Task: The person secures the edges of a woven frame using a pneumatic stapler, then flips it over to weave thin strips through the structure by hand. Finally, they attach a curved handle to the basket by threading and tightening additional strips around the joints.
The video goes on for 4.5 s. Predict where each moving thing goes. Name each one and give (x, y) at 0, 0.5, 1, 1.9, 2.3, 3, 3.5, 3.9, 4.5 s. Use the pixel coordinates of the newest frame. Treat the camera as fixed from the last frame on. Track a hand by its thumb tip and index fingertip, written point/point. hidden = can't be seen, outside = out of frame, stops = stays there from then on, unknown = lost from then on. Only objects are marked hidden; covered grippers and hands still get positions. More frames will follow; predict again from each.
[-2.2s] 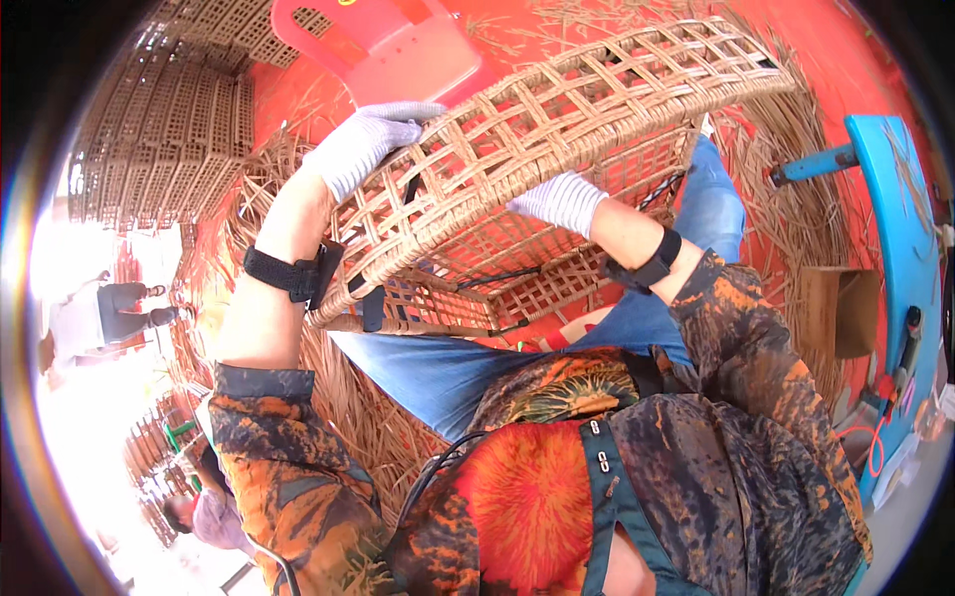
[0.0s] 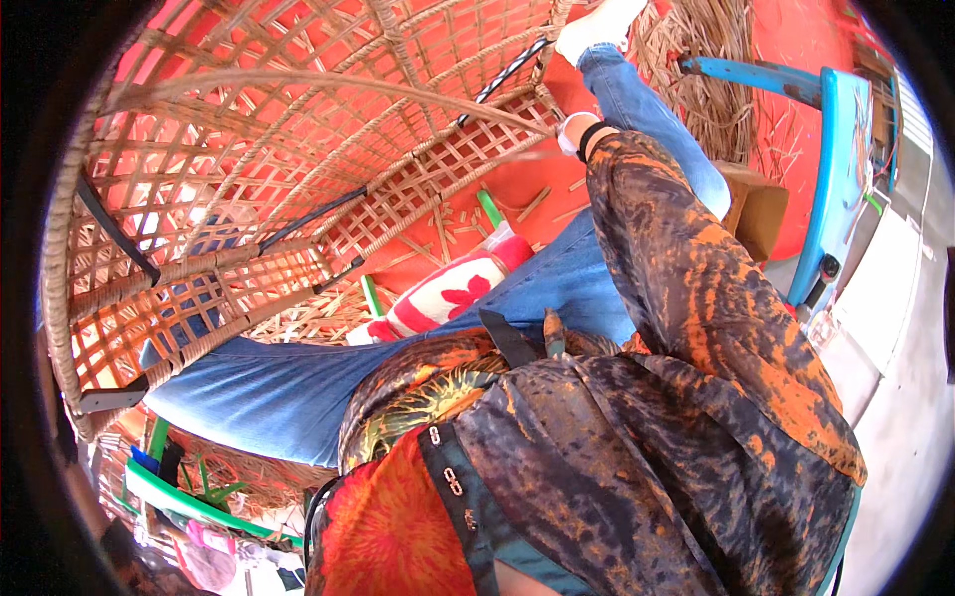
woven wicker basket frame: hidden (290, 139) (298, 123) (281, 142) (280, 151) (287, 162) (253, 205) (258, 187) (260, 156)
long tan weaving strips: (373, 89) (376, 222) (572, 224) (240, 217) (254, 121) (471, 182) (384, 207) (354, 178) (307, 165)
right hand: (572, 145)/(569, 142) (463, 211)/(458, 165) (642, 338)/(646, 336) (179, 162)/(186, 161) (301, 138)/(290, 122) (577, 223)/(580, 198) (373, 183)/(398, 182) (362, 183)/(364, 160) (310, 187)/(317, 178)

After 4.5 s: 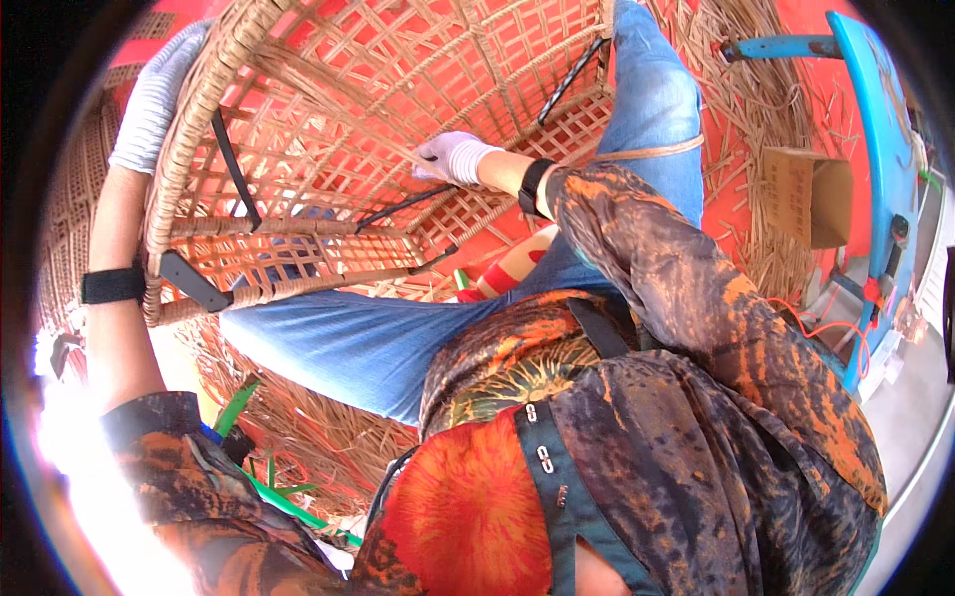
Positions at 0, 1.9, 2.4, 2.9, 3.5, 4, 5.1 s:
woven wicker basket frame: (373, 134) hidden hidden (354, 168) (406, 98) (426, 62) (415, 82)
long tan weaving strips: (410, 155) (467, 140) (445, 133) (434, 137) (397, 175) (423, 158) (485, 147)
right hand: (414, 173)/(419, 168) (478, 146)/(477, 137) (453, 165)/(459, 152) (436, 134)/(435, 125) (355, 134)/(346, 128) (326, 103)/(312, 108) (349, 52)/(319, 89)

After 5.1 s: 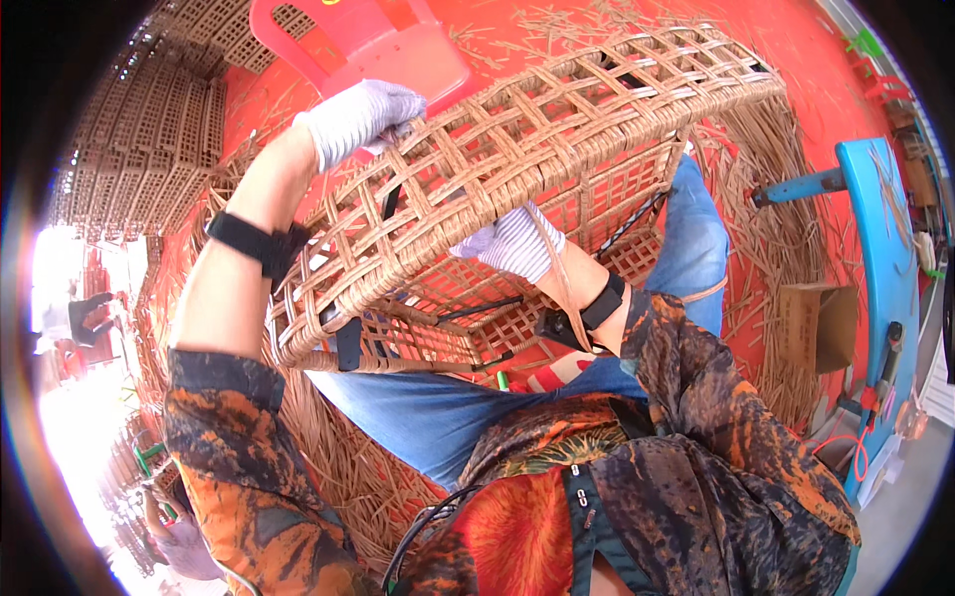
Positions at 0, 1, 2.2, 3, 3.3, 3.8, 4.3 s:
woven wicker basket frame: (515, 201) (503, 227) (470, 204) (477, 210) stops
long tan weaving strips: (549, 253) (508, 168) (426, 174) (424, 181) (414, 176) (419, 187) (412, 183)
left hand: (424, 105)/(420, 119) (423, 132)/(434, 117) (357, 133)/(371, 122) (349, 102)/(365, 81) (348, 136)/(361, 108) (390, 118)/(397, 116) (354, 100)/(371, 95)
right hand: (479, 168)/(454, 185) (537, 188)/(510, 170) (466, 198)/(431, 187) (458, 204)/(427, 197) (458, 207)/(427, 201) (450, 218)/(422, 213) (482, 211)/(439, 203)

